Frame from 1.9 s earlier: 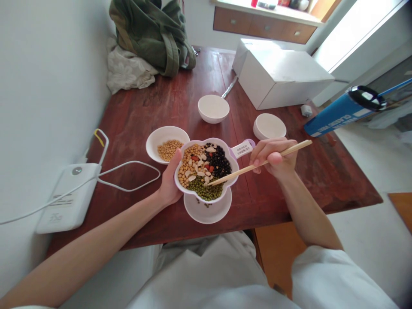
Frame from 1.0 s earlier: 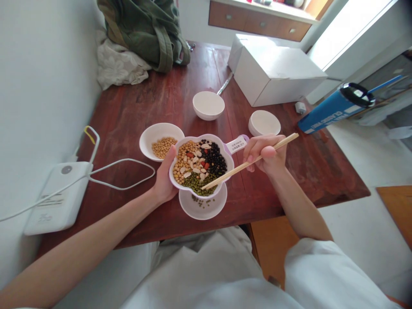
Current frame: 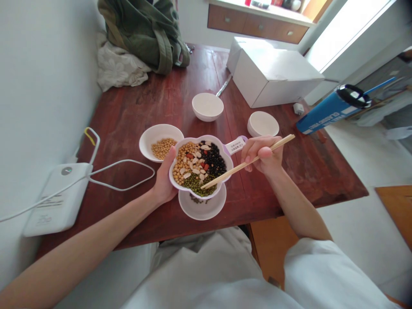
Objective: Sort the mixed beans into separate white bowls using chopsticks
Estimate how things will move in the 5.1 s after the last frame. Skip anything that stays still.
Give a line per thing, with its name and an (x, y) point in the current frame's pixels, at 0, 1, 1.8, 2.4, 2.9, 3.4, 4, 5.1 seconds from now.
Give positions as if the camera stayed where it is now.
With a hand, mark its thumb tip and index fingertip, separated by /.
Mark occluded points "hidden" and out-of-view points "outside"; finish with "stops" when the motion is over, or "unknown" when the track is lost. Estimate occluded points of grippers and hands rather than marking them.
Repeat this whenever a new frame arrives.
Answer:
right hand: (266, 153)/(249, 166) (272, 152)/(251, 164) (263, 161)/(243, 165) (258, 170)/(240, 174) (259, 166)/(243, 172) (262, 156)/(245, 165) (254, 162)/(240, 169) (262, 167)/(243, 174)

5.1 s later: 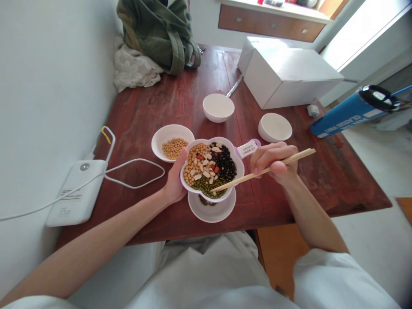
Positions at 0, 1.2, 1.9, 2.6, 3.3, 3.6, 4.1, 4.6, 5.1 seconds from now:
pair of wooden chopsticks: (263, 172) (267, 161) (268, 167) (261, 167) (262, 163) (259, 169) (270, 169) (264, 173) (271, 172)
right hand: (278, 173)/(256, 178) (300, 141)/(267, 165) (287, 158)/(262, 174) (283, 144)/(259, 172) (289, 142)/(261, 166) (274, 155)/(255, 176) (285, 158)/(262, 175) (286, 153)/(261, 178) (283, 155)/(260, 177)

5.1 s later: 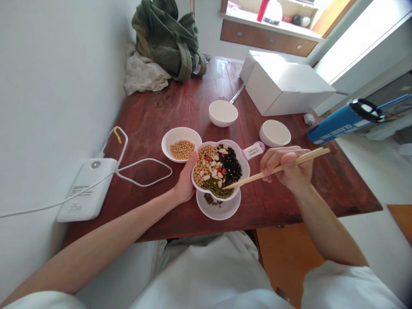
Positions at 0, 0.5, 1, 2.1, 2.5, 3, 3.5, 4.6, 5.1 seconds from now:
pair of wooden chopsticks: (276, 170) (272, 171) (267, 169) (280, 177) (282, 182) (273, 181) (277, 177) (263, 169) (263, 168)
right hand: (288, 155)/(266, 175) (294, 148)/(268, 173) (287, 151)/(263, 175) (285, 163)/(267, 186) (298, 174)/(268, 189) (290, 187)/(257, 191) (293, 183)/(263, 188) (283, 151)/(261, 171) (284, 151)/(263, 171)

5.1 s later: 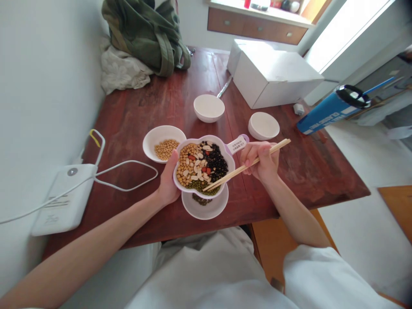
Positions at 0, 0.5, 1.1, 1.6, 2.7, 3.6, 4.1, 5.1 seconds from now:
pair of wooden chopsticks: (247, 166) (245, 171) (253, 168) (250, 167) (251, 168) (250, 168) (258, 166) (264, 171)
right hand: (265, 147)/(247, 169) (264, 166)/(240, 177) (271, 162)/(249, 174) (265, 151)/(246, 172) (271, 148)/(251, 172) (261, 158)/(243, 175) (270, 154)/(251, 173) (279, 153)/(257, 176)

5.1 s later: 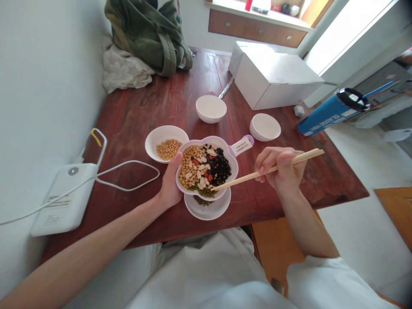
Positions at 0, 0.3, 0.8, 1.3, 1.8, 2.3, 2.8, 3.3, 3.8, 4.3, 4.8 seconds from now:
pair of wooden chopsticks: (268, 171) (267, 177) (261, 176) (265, 177) (265, 178) (267, 180) (271, 178) (261, 177) (266, 178) (262, 173) (269, 174)
right hand: (284, 153)/(260, 176) (270, 172)/(252, 184) (279, 156)/(256, 180) (277, 161)/(254, 183) (278, 163)/(253, 185) (283, 166)/(257, 187) (290, 166)/(262, 184) (265, 185)/(247, 185) (267, 181)/(250, 190) (234, 177)/(243, 190) (256, 170)/(249, 188)

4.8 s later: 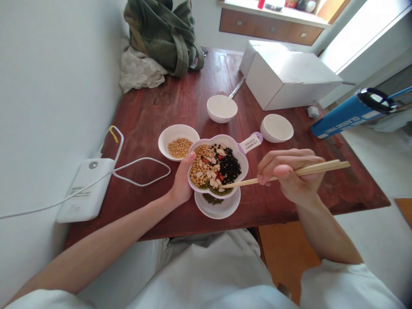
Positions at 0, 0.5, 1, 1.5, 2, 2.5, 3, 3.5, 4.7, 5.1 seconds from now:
pair of wooden chopsticks: (286, 175) (307, 204) (319, 210) (305, 203) (294, 201) (280, 196) (276, 195) (276, 192) (275, 191) (271, 191)
right hand: (273, 171)/(263, 189) (266, 195)/(267, 206) (305, 227)/(283, 217) (269, 203)/(268, 207) (291, 192)/(270, 204) (299, 186)/(271, 198) (301, 182)/(271, 195) (307, 178)/(275, 194) (304, 178)/(273, 194) (279, 186)/(255, 193)

